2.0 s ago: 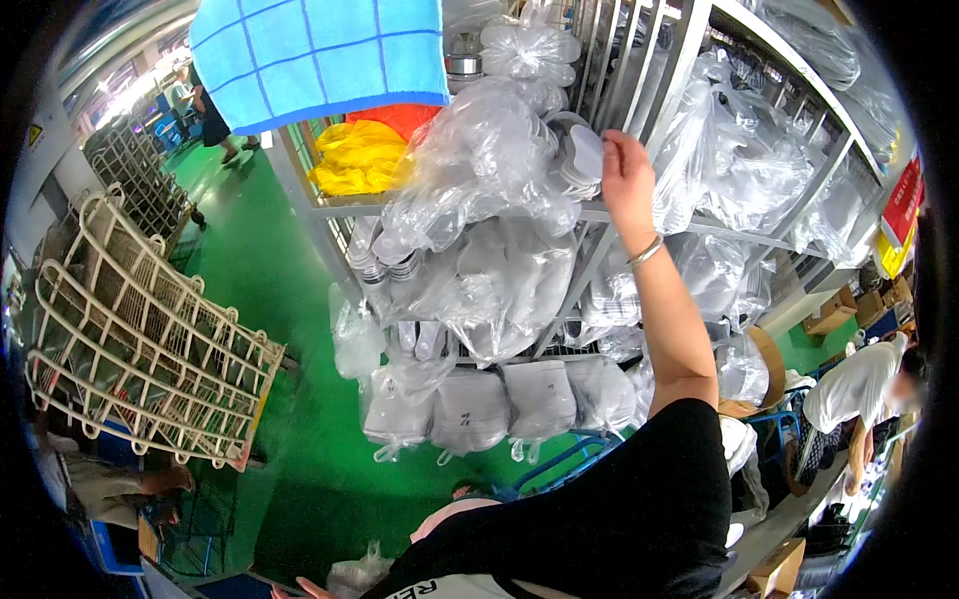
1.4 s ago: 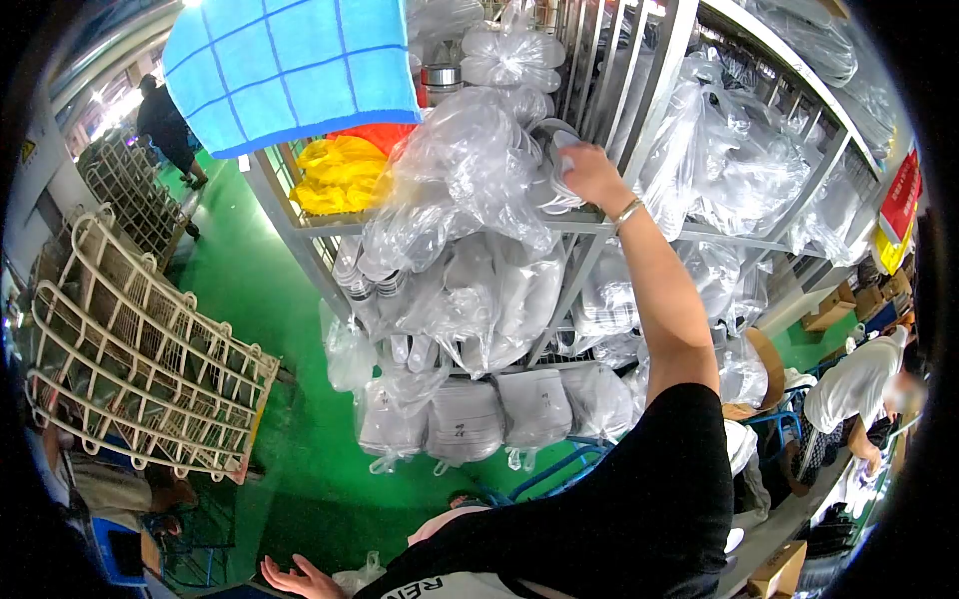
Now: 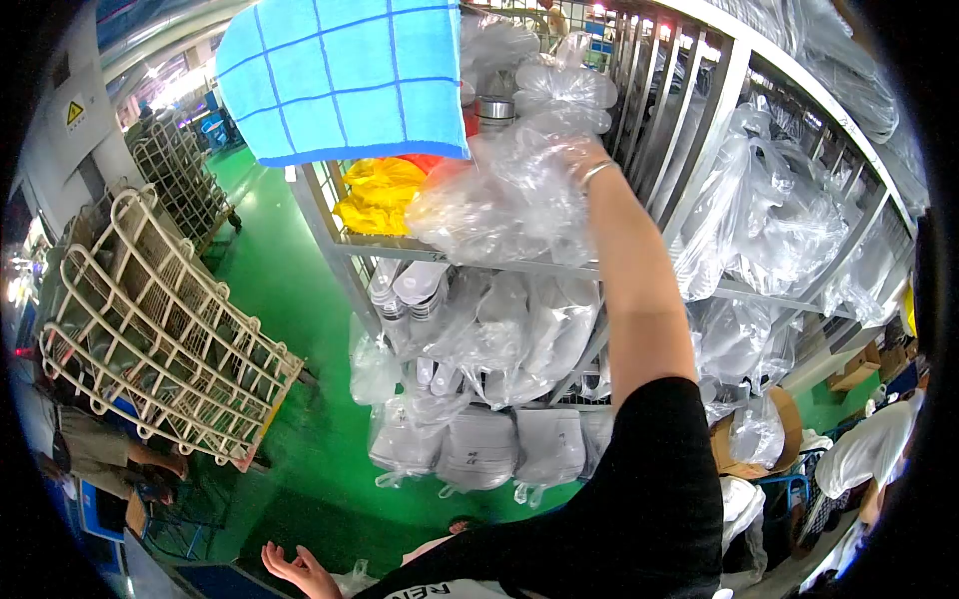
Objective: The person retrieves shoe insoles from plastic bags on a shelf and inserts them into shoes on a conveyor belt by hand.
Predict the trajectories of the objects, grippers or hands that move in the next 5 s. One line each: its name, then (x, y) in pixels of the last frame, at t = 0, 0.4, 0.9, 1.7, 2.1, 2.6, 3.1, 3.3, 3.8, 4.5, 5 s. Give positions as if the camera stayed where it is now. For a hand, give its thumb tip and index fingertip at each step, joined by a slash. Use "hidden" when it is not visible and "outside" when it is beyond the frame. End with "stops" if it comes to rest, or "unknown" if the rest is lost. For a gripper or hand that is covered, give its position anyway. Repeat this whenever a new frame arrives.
clear plastic bag: (502, 195) (522, 204) (527, 205) (461, 249) (461, 249) hidden hidden hidden hidden hidden hidden
stack of white insoles: hidden hidden hidden (551, 214) (346, 416) outside outside stops
left hand: (302, 549)/(270, 544) (327, 475)/(294, 451) (493, 232)/(503, 206) (522, 299)/(482, 227) (353, 413)/(362, 403) outside outside outside unknown
right hand: (563, 162)/(554, 149) (569, 157)/(566, 144) (549, 171)/(552, 155) (570, 292)/(611, 194) (417, 447)/(418, 392) outside unknown

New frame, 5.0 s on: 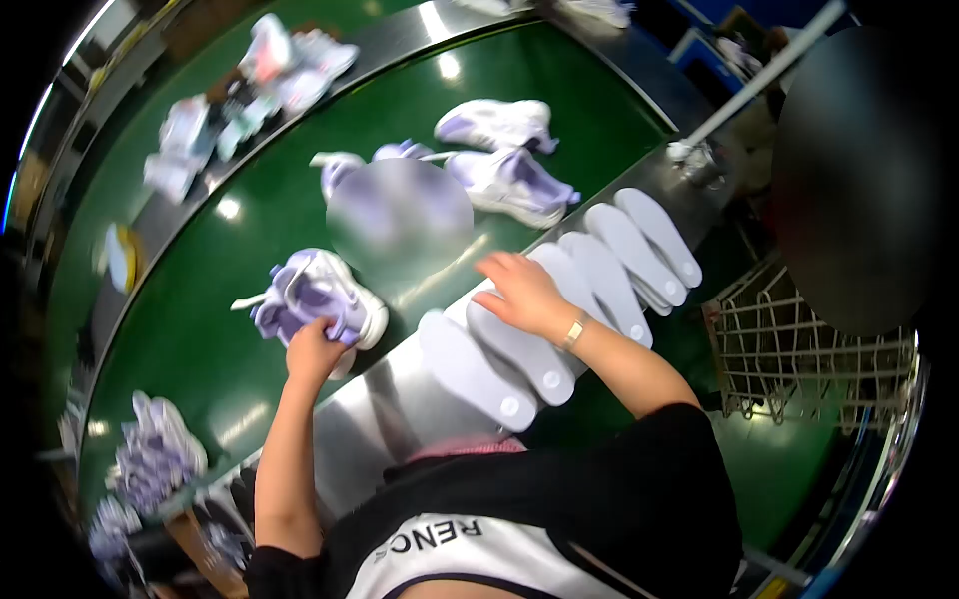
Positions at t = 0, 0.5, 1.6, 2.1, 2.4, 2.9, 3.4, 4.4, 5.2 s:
white and lavender sneaker: (292, 322) (321, 400) (336, 423) (344, 413) (350, 408) (361, 419) (315, 430) stops
white and lavender sneaker: (337, 297) (374, 386) (374, 374) (374, 374) (374, 374) (374, 374) (374, 374) (394, 415) (389, 404)
white insole: hidden (456, 369) (346, 461) (347, 434) (355, 438) (369, 445) (355, 447) (328, 450) (328, 450)
white insole: hidden hidden hidden hidden hidden hidden (511, 347) (446, 488) (400, 423)
left hand: (347, 347)/(331, 332) (392, 463)/(370, 425) (326, 427)/(317, 420) (338, 442)/(316, 420) (340, 446)/(326, 429) (339, 447)/(327, 428) (326, 465)/(285, 462) (372, 419)/(355, 403) (375, 416)/(367, 401)
right hand: (480, 299)/(482, 269) (457, 403)/(470, 381) (365, 473)/(361, 456) (362, 458)/(366, 453) (363, 439)/(362, 430) (399, 477)/(396, 460) (511, 364)/(527, 341) (430, 487)/(444, 494) (415, 440)/(418, 427)

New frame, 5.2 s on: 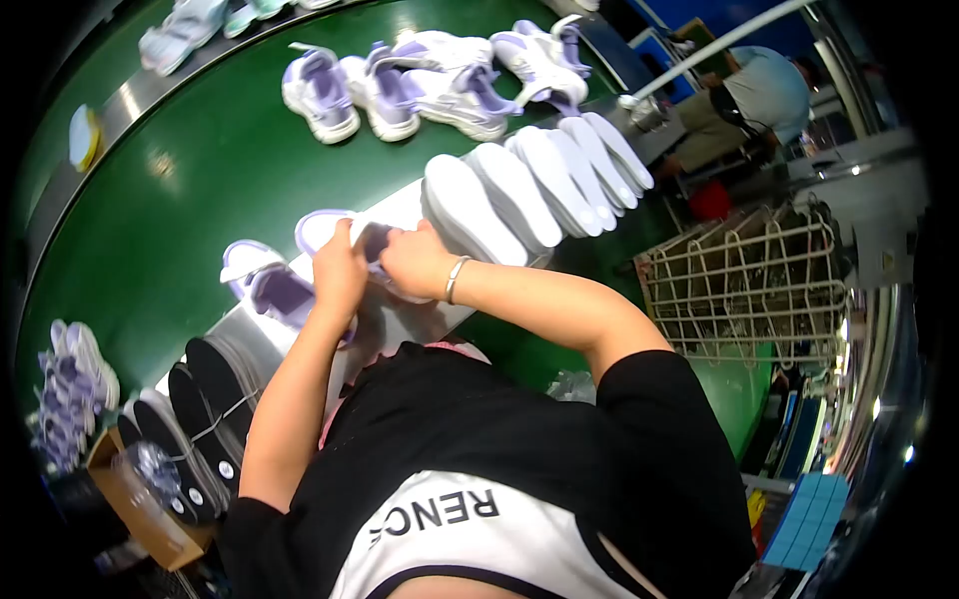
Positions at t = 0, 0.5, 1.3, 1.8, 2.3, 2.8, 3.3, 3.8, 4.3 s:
white and lavender sneaker: (364, 252) (371, 249) (385, 249) (386, 264) (379, 281) (388, 254) (382, 251) (377, 267) (339, 292)
white and lavender sneaker: (536, 70) (536, 70) (536, 70) (536, 70) (503, 33) (444, 28) stops
white insole: (382, 258) (387, 252) (411, 255) (402, 291) (393, 325) (415, 277) (408, 261) hidden hidden
left hand: (361, 239)/(354, 222) (366, 230)/(358, 227) (370, 230)/(359, 226) (372, 229)/(361, 221) (371, 238)/(363, 226) (376, 219)/(364, 216) (368, 218)/(366, 236) (350, 217)/(359, 239) (372, 291)/(367, 276)
right hand: (397, 276)/(400, 264) (398, 278)/(401, 274) (432, 291)/(426, 279) (528, 96)/(528, 88) (525, 60)/(534, 54) (452, 279)/(427, 252) (440, 294)/(423, 286) (363, 246)/(357, 237) (390, 273)/(386, 263)

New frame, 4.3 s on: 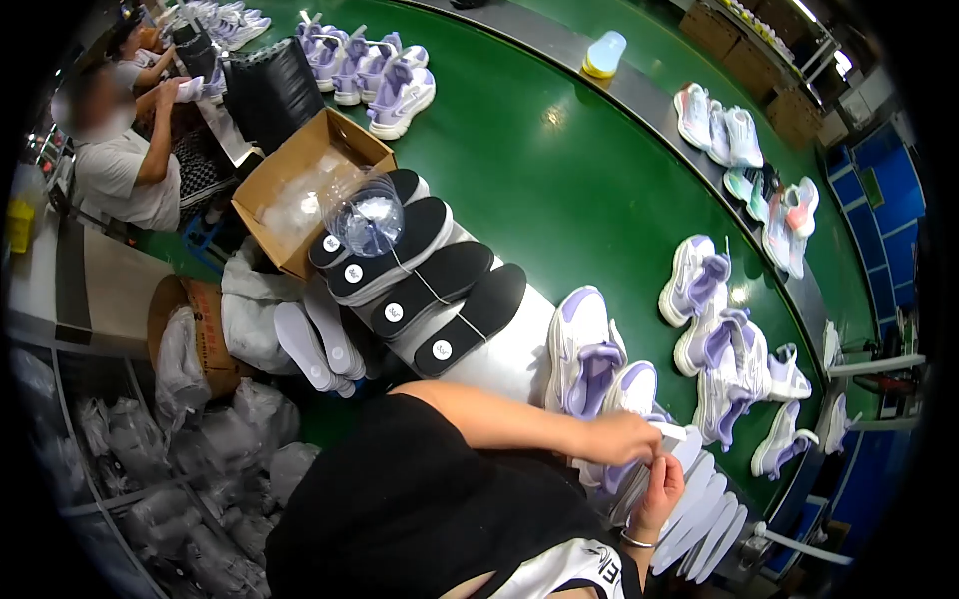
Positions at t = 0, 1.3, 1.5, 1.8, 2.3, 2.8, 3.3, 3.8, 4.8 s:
white and lavender sneaker: (622, 424) (614, 195) stops
white and lavender sneaker: (692, 280) (692, 280) (677, 269) (670, 266) (602, 340) (599, 366) (604, 373) (582, 380) (587, 373)
white and lavender sneaker: (709, 340) (709, 340) (686, 329) (701, 317) (642, 411) (642, 421) stops
white and lavender sneaker: (749, 356) (749, 356) (740, 350) (735, 383) (727, 379) stops
white insole: hidden hidden hidden hidden hidden hidden (655, 435) (596, 413) (596, 385)
left hand: (648, 461)/(651, 450) (691, 246)/(685, 234) (713, 337)/(718, 293) (701, 311)/(709, 289) (624, 406)/(632, 382) (592, 399)/(590, 352) (624, 378)/(623, 362) (612, 382)/(609, 376) (597, 381)/(612, 362)
right hand: (654, 463)/(658, 456) (736, 403)/(760, 394) (743, 395)/(762, 385) (745, 430)/(750, 431) (654, 465)/(666, 456) (585, 439)/(599, 426) (634, 477)/(650, 459) (600, 447)/(600, 449) (578, 413)/(575, 409)

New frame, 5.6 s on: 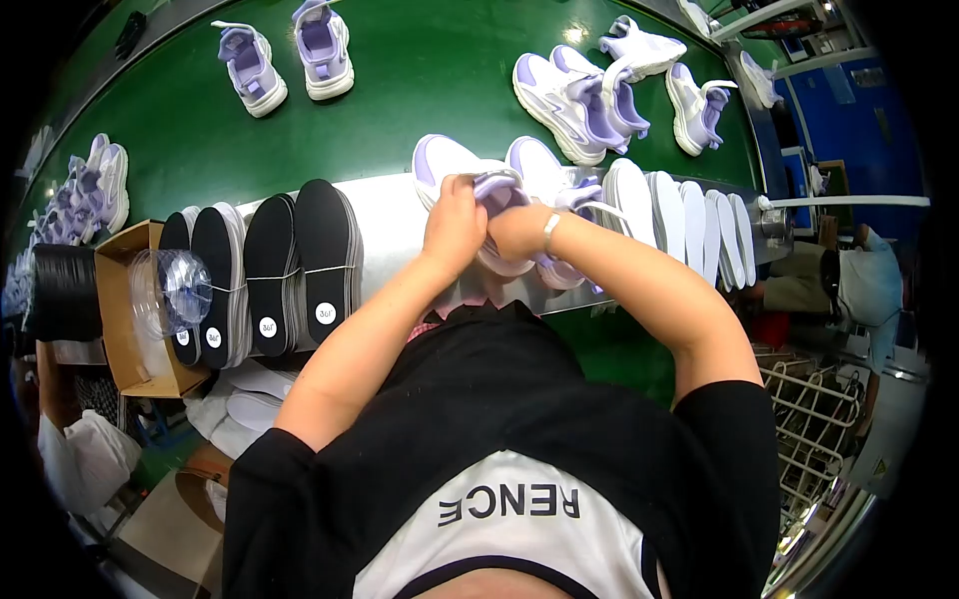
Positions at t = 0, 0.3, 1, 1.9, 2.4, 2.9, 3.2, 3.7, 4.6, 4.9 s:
white and lavender sneaker: (472, 198) (478, 200) (496, 188) stops
white and lavender sneaker: (551, 195) (551, 195) (551, 195) (561, 211) (561, 212) (556, 211) (558, 213) (570, 217) (577, 228) (602, 228)
white insole: hidden hidden (674, 227) (593, 262) (583, 230) (569, 224) (576, 229) (588, 237) (595, 252) (588, 249)
left hand: (476, 204)/(472, 178) (480, 204)/(477, 176) (516, 209)/(523, 168) (583, 198)/(573, 177) (583, 195)/(570, 175) (589, 197)/(578, 177) (585, 195)/(573, 177) (592, 181)/(581, 189) (591, 173)/(579, 196) (656, 223)/(651, 195)
right hand: (511, 259)/(511, 257) (530, 269)/(525, 267) (684, 222)/(690, 215) (589, 250)/(596, 245) (593, 249)/(593, 244) (588, 238)/(583, 238) (591, 241)/(586, 241) (600, 279)/(601, 266) (611, 205)/(607, 198) (659, 223)/(656, 227)

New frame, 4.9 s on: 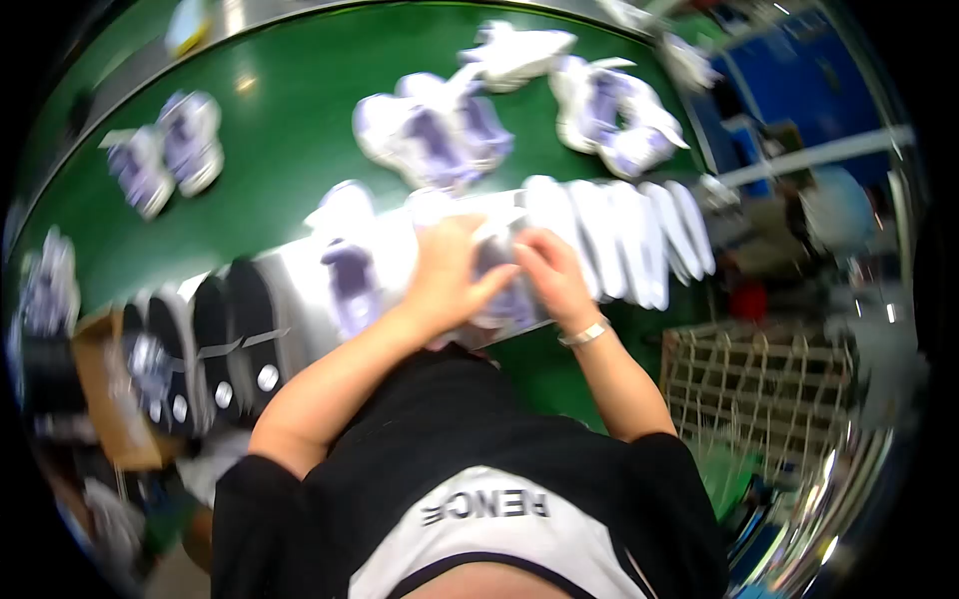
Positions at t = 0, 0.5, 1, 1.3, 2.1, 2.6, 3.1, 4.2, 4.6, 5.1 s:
white and lavender sneaker: (348, 258) (348, 258) (306, 211) (234, 131) (228, 148) stops
white and lavender sneaker: (477, 262) (453, 258) (381, 229) (284, 135) stops
white and lavender sneaker: (412, 142) (412, 142) (412, 142) (412, 142) (386, 144) (394, 148) (395, 151) (358, 149) (346, 145) (346, 145)
white insole: (483, 281) (474, 278) (355, 191) (285, 142) (284, 133) stops
white insole: hidden (553, 239) (557, 224) (558, 215) (422, 144) (427, 159) (414, 148) (372, 151) (361, 146) (361, 146)
white insole: hidden hidden hidden hidden hidden (612, 250) (612, 250) (612, 250) (607, 238) (534, 199)
left hand: (501, 256)/(492, 227) (94, 384)/(82, 396) (346, 233)/(317, 183) (262, 120)/(237, 92) (402, 113)/(393, 122) (401, 125)/(385, 118) (390, 140)/(381, 118) (353, 115)/(336, 96) (470, 98)/(453, 84) (456, 92)/(445, 103)
right hand: (517, 251)/(518, 254) (487, 302)/(483, 276) (547, 245)/(564, 222) (556, 251)/(572, 230) (433, 150)/(441, 152) (446, 187)/(458, 165) (418, 171)/(420, 171) (499, 165)/(494, 131) (626, 244)/(640, 234) (539, 150)/(540, 165)

